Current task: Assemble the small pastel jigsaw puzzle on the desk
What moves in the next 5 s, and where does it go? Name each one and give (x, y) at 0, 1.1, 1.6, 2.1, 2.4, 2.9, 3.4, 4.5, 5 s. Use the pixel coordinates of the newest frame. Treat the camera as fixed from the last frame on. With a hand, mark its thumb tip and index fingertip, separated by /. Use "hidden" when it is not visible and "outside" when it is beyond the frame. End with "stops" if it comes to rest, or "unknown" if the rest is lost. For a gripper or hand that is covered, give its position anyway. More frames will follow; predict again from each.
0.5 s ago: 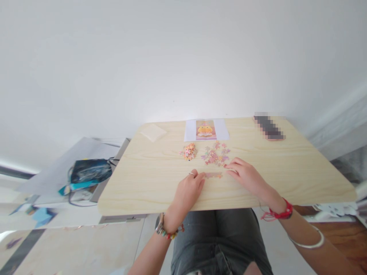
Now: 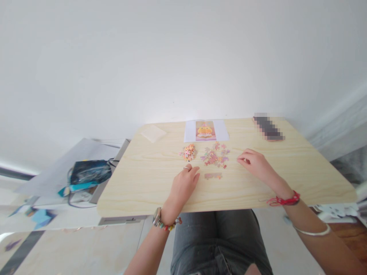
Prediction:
right hand: (240, 160)/(238, 163) (224, 156)/(225, 159) (225, 155)/(226, 159) (226, 156)/(225, 156) (227, 154)/(226, 155) (219, 165)/(220, 166) (221, 164)/(222, 166) (221, 151)/(219, 151) (213, 148)/(216, 147)

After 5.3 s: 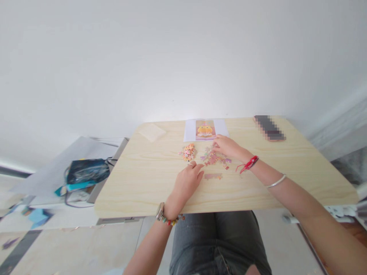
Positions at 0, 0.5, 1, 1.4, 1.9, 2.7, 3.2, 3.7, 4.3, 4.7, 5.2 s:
pinkish-beige edge puzzle piece: hidden hidden hidden (210, 164) (223, 174) (224, 176) stops
left hand: (201, 172)/(202, 167) (199, 172)/(201, 167) (204, 179)/(205, 176) (205, 178)/(206, 178) (203, 178)/(204, 177) (203, 178)/(204, 177) (201, 178)/(203, 175) (199, 178)/(200, 173) stops
right hand: (213, 149)/(216, 150) (215, 155)/(215, 153) (215, 168)/(213, 167) (212, 168)/(213, 167) (225, 173)/(228, 174) (225, 176)/(226, 178) (231, 170)/(227, 171) (226, 152)/(227, 153) (229, 151)/(230, 152) (228, 151)/(229, 153) (226, 153)/(229, 158)

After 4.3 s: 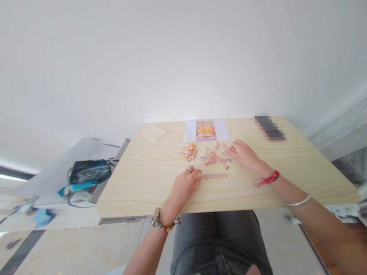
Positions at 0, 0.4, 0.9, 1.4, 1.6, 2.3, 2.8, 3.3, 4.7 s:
greenish corner puzzle piece: hidden hidden hidden hidden hidden hidden hidden (214, 152) (233, 167)
left hand: (199, 178)/(200, 174) (197, 177)/(199, 174) (197, 177)/(198, 175) (199, 172)/(200, 166) (205, 165)/(208, 158) (209, 166)/(211, 163) (205, 165)/(208, 161) (207, 160)/(210, 156) (203, 173)/(203, 170)
right hand: (229, 151)/(230, 152) (228, 151)/(229, 153) (226, 153)/(229, 158) (223, 162)/(223, 163) (225, 159)/(225, 161) (217, 158)/(215, 161) (224, 155)/(221, 155) (214, 153)/(216, 153) (233, 168)/(233, 167)

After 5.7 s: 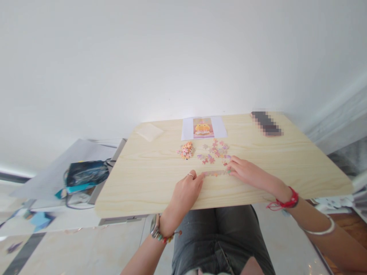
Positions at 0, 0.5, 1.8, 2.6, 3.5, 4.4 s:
mauve puzzle piece: hidden hidden hidden (224, 151) (216, 181) (216, 183)
left hand: (200, 182)/(203, 175) (200, 182)/(204, 174) (198, 180)/(201, 174) (197, 180)/(199, 176) (202, 187)/(203, 184) (213, 188)/(211, 188)
right hand: (232, 172)/(229, 172) (230, 172)/(228, 174) (232, 168)/(228, 167) (226, 153)/(226, 154) (218, 185)/(218, 184) (219, 184)/(219, 185)

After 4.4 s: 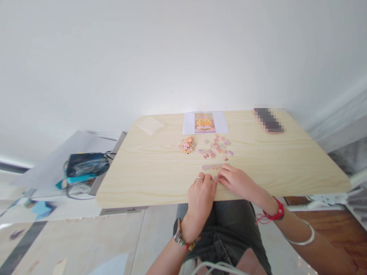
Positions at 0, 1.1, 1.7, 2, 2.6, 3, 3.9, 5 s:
mauve puzzle piece: (217, 178) (205, 171) stops
pastel green-pink puzzle piece: hidden hidden hidden hidden hidden hidden (228, 144) (230, 168)
left hand: (213, 183)/(211, 182) (202, 174)/(202, 172) (202, 172)/(201, 172) (202, 172)/(202, 172) (202, 174)/(202, 167) (201, 173)/(201, 168) (195, 170)/(195, 163) (223, 183)/(226, 172)
right hand: (219, 179)/(219, 180) (209, 171)/(210, 174) (208, 171)/(208, 174) (209, 171)/(210, 174) (230, 167)/(226, 163) (230, 168)/(225, 167) (229, 146)/(228, 148) (232, 170)/(233, 172)

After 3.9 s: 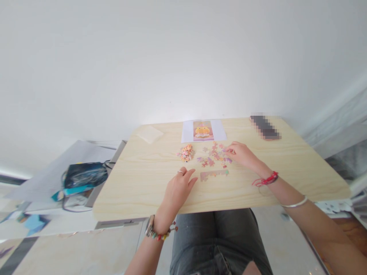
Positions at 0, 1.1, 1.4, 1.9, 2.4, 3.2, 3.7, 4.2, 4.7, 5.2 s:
pastel green-pink puzzle piece: (226, 151) (229, 175) stops
pastel pink puzzle piece: hidden hidden hidden hidden hidden hidden hidden (223, 163) (211, 172) (209, 174)
left hand: (194, 178)/(194, 171) (223, 191)/(225, 180) (223, 189)/(225, 177) (224, 188)/(224, 179) (223, 187)/(224, 180) (191, 176)/(190, 169) (192, 178)/(191, 171) (194, 177)/(194, 170) (207, 173)/(209, 172) (206, 176)/(207, 178)
right hand: (227, 153)/(226, 155) (231, 178)/(232, 179) (230, 175)/(231, 177) (230, 175)/(230, 179) (230, 177)/(228, 180) (226, 151)/(229, 151) (227, 161)/(227, 160) (224, 165)/(224, 165) (214, 176)/(215, 173) (216, 176)/(213, 174)

